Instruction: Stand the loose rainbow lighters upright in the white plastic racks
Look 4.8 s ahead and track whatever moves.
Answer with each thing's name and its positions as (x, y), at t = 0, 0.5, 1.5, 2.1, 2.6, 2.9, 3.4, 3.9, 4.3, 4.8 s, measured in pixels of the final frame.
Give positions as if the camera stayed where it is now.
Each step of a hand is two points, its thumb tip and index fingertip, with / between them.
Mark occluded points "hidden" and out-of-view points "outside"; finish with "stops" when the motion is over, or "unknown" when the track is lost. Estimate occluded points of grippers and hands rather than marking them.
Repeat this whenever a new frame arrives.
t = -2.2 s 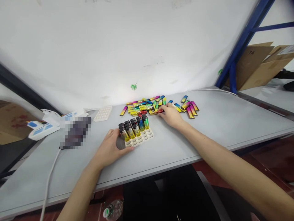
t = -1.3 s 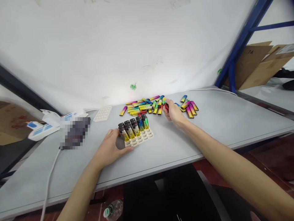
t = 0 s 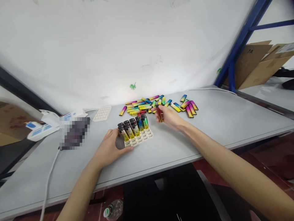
red and gold lighter: (160, 114) (144, 123) (140, 126) stops
magenta and gold lighter: (185, 104) (185, 104) (185, 104) (184, 100) (180, 102) (173, 108) (178, 105) (177, 105) (175, 107) (151, 123)
right hand: (157, 105)/(156, 113) (145, 124)/(144, 118) (160, 108)/(158, 107) (183, 104)/(184, 103) (178, 93)/(178, 106) (170, 98)/(171, 105) (176, 98)/(179, 108) (176, 96)/(178, 107) (174, 98)/(173, 107) (150, 122)/(152, 124)

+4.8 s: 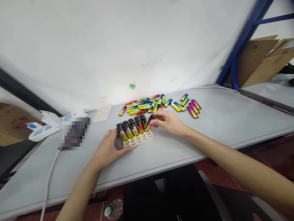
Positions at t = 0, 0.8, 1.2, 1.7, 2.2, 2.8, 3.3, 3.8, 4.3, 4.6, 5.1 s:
blue and gold lighter: (180, 106) (180, 106) (179, 105) (178, 103) (179, 99) (174, 103) (177, 102) (177, 103) (176, 104) (164, 115) (124, 135)
left hand: (131, 147)/(123, 138) (130, 148)/(122, 133) (114, 115)/(113, 114) (114, 118)/(115, 118) (115, 119)/(116, 118) stops
right hand: (149, 122)/(151, 124) (146, 127)/(154, 129) (172, 103)/(177, 105) (175, 106)/(179, 105) (177, 91)/(175, 100) (174, 95)/(172, 105) (177, 90)/(177, 104) (176, 92)/(179, 105) (174, 96)/(177, 105) (162, 108)/(161, 115) (125, 140)/(122, 134)

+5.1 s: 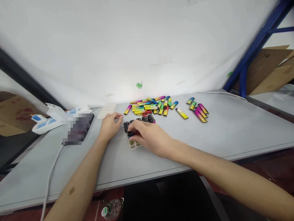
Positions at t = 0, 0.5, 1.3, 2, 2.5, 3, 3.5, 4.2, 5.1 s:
magenta and gold lighter: (200, 116) (200, 116) (198, 110) (196, 111) (196, 112) (195, 111) (195, 112) (194, 112) (183, 112)
left hand: (121, 118)/(122, 117) (122, 118)/(124, 118) (122, 118)/(123, 117) (121, 119)/(121, 119) (117, 120)/(117, 120) (117, 121)/(117, 121) (118, 121)/(118, 121) stops
right hand: (132, 139)/(129, 133) (130, 138)/(126, 133) (188, 109)/(196, 105) (193, 112)/(197, 109) (193, 112)/(195, 111) (192, 112)/(195, 110) (196, 110)/(195, 111) (196, 112)/(195, 112) (185, 108)/(180, 112)

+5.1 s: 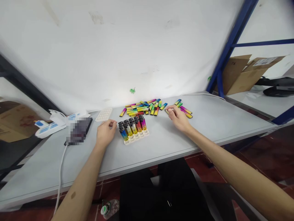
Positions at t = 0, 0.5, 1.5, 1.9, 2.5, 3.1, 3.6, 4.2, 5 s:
magenta and gold lighter: (169, 112) (166, 116) (159, 118) (138, 128) (130, 133) stops
right hand: (169, 108)/(166, 112) (163, 110)/(164, 119) (160, 110)/(156, 116) (138, 128)/(138, 126) (127, 134)/(127, 130) (185, 106)/(187, 107) (182, 112)/(184, 111) (184, 104)/(183, 112) (186, 104)/(187, 116)

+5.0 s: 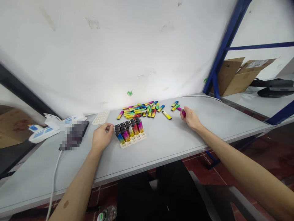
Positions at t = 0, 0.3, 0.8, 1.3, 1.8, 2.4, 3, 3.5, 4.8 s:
magenta and gold lighter: (183, 113) (185, 112) (185, 112) (184, 112) (183, 112) (184, 112) (184, 113) (185, 112) (134, 132)
right hand: (183, 106)/(185, 118) (184, 106)/(185, 115) (184, 105)/(185, 115) (184, 103)/(183, 115) (183, 103)/(181, 115) (184, 104)/(183, 115) (183, 106)/(184, 116) (184, 104)/(184, 115) (133, 136)/(131, 131)

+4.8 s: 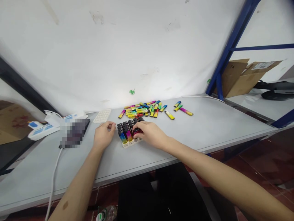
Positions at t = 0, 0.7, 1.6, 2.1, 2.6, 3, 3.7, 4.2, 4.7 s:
magenta and gold lighter: (187, 112) (187, 112) (182, 106) (183, 110) (186, 109) (184, 110) (183, 110) (154, 127) (142, 130)
right hand: (135, 135)/(134, 130) (143, 120)/(140, 118) (179, 111)/(177, 106) (182, 101)/(181, 106) (185, 102)/(186, 111) (184, 101)/(184, 111) (183, 103)/(183, 112) (150, 125)/(152, 127) (140, 131)/(138, 127)

